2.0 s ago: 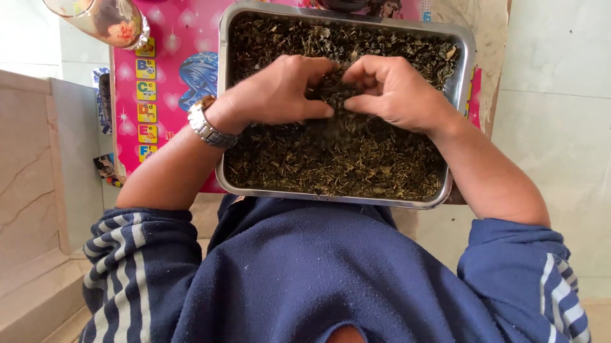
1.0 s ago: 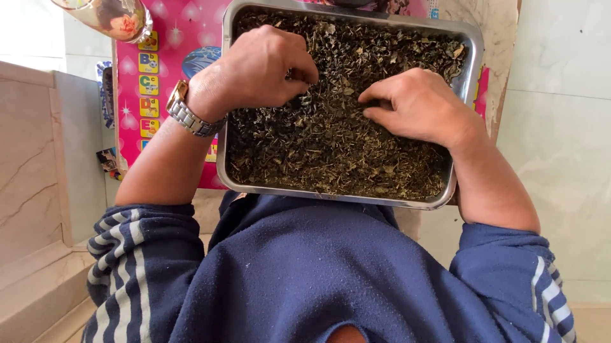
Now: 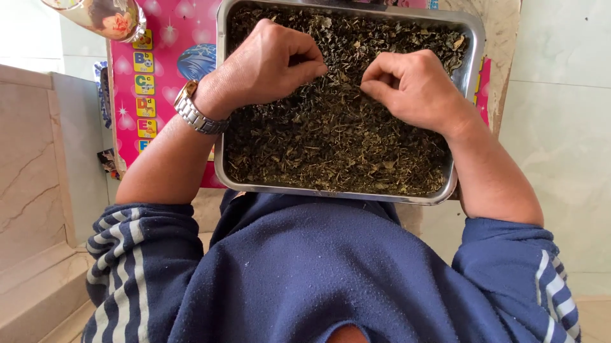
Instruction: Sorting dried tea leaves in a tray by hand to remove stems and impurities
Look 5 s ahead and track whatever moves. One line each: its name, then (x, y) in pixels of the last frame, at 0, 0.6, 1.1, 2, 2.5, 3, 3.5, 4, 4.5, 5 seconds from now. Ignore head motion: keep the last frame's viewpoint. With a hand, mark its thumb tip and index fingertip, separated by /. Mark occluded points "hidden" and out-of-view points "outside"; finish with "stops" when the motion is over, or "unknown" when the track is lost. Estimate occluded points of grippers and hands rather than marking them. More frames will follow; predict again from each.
dried tea leaves: (339, 110) (339, 110) (339, 110) (349, 105) (348, 84) (356, 61) (351, 68) (352, 78) (350, 82) (338, 105)
left hand: (323, 68)/(317, 71) (327, 73)/(324, 70) (344, 94)/(343, 89) (325, 102)/(318, 67) (342, 119)/(345, 54) (341, 81)/(357, 56) (340, 82)/(332, 74) (346, 105)/(350, 67) (311, 78)/(336, 71) (297, 62)/(293, 70)
right hand: (360, 91)/(362, 90) (350, 102)/(353, 98) (343, 92)/(346, 97) (388, 105)/(396, 90) (346, 118)/(360, 54) (378, 66)/(362, 45) (357, 65)/(367, 48) (346, 74)/(363, 51) (381, 54)/(384, 52) (391, 48)/(395, 51)

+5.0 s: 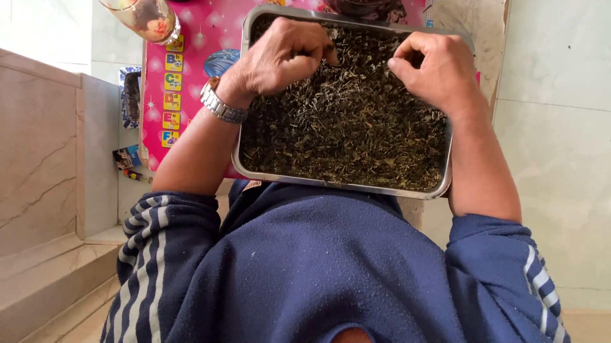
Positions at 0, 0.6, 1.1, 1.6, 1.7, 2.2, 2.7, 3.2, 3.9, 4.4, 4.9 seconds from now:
left hand: (309, 66)/(305, 73) (304, 49)/(313, 49) (283, 78)/(296, 80) (296, 68)/(299, 73) (302, 70)/(307, 75) (312, 49)/(314, 52) (311, 56)/(315, 58) (315, 108)/(336, 78) (337, 52)/(333, 53) (319, 54)/(325, 59) (305, 84)/(310, 91)
right hand: (390, 62)/(394, 64) (342, 48)/(342, 42) (369, 78)/(365, 77) (355, 109)/(353, 103) (355, 107)/(352, 101) (347, 122)/(341, 117) (368, 103)/(370, 92) (369, 115)/(367, 87) (314, 200)/(286, 163) (360, 113)/(363, 82) (370, 96)/(370, 86)

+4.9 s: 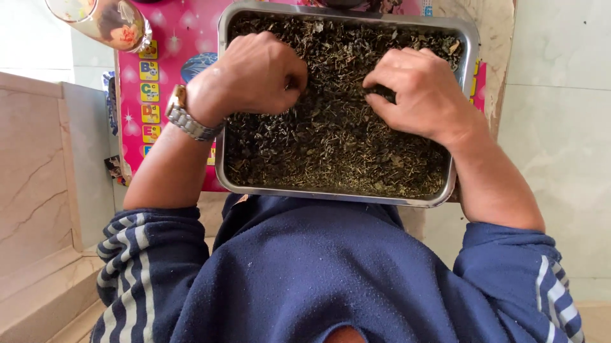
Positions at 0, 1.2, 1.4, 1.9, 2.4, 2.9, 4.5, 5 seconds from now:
left hand: (292, 87)/(299, 93) (307, 65)/(308, 65) (308, 61)/(309, 64) (313, 65)/(310, 65) (314, 66)/(309, 66) (313, 64)/(310, 65) (309, 61)/(308, 61) (310, 60)/(309, 60)
right hand: (364, 96)/(364, 86) (374, 62)/(372, 59) (361, 84)/(359, 77) (357, 96)/(361, 99) (372, 81)/(371, 90) (373, 82)/(375, 86) (346, 24)/(333, 31) (347, 61)/(347, 62)

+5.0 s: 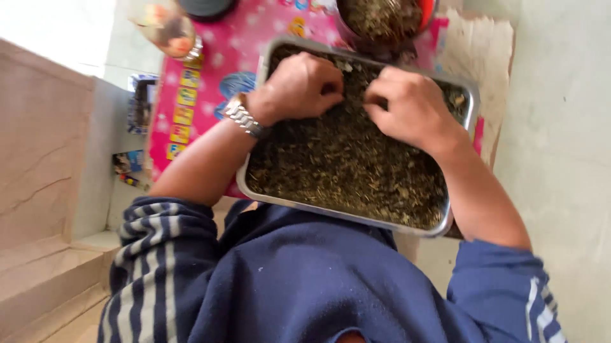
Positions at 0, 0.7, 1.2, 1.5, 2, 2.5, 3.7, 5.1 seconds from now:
dried tea leaves: (353, 138) (353, 138) (353, 138) (362, 138) (370, 118) (369, 125) (364, 134) (360, 130)
left hand: (336, 94)/(335, 94) (339, 96)/(336, 95) (340, 105)/(342, 96) (359, 134)/(361, 99) (365, 121)/(371, 112) (362, 123)/(358, 111) (367, 130)/(364, 125) (353, 95)/(355, 90)
right hand: (369, 99)/(368, 100) (394, 61)/(393, 66) (400, 119)/(404, 108) (375, 141)/(388, 111) (385, 124)/(379, 109) (380, 116)/(384, 103) (365, 137)/(366, 121) (386, 115)/(385, 102)

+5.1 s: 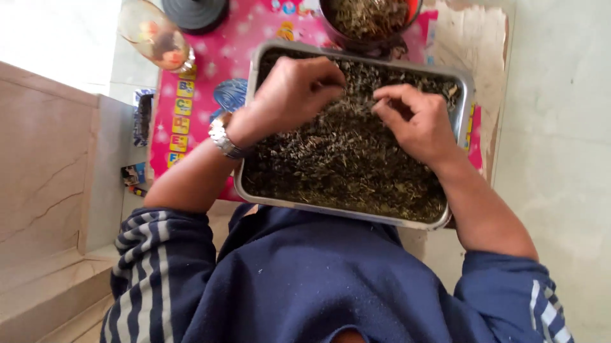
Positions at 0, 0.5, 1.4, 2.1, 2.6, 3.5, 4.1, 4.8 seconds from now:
dried tea leaves: (353, 124) (353, 136) (353, 136) (353, 136) (357, 136) (347, 134) stops
left hand: (340, 89)/(343, 85) (333, 72)/(333, 83) (353, 63)/(351, 69) (344, 93)/(341, 97) (356, 107)/(348, 114) (323, 120)/(322, 117) (318, 117)/(326, 116) (317, 117)/(326, 114)
right hand: (376, 107)/(375, 95) (388, 95)/(388, 85) (397, 89)/(397, 74) (379, 107)/(377, 106) (376, 124)/(372, 118) (375, 110)/(379, 108) (381, 51)/(375, 65) (349, 128)/(349, 118)

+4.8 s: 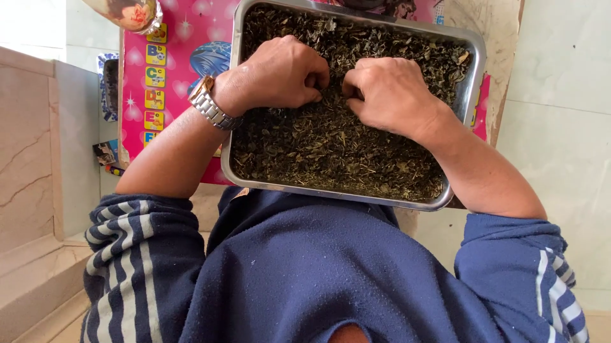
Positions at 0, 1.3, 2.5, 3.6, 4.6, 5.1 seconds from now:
left hand: (312, 91)/(322, 87) (313, 90)/(318, 88) (311, 92)/(320, 85) (318, 82)/(338, 72) (344, 93)/(344, 93) (354, 105)/(348, 101)

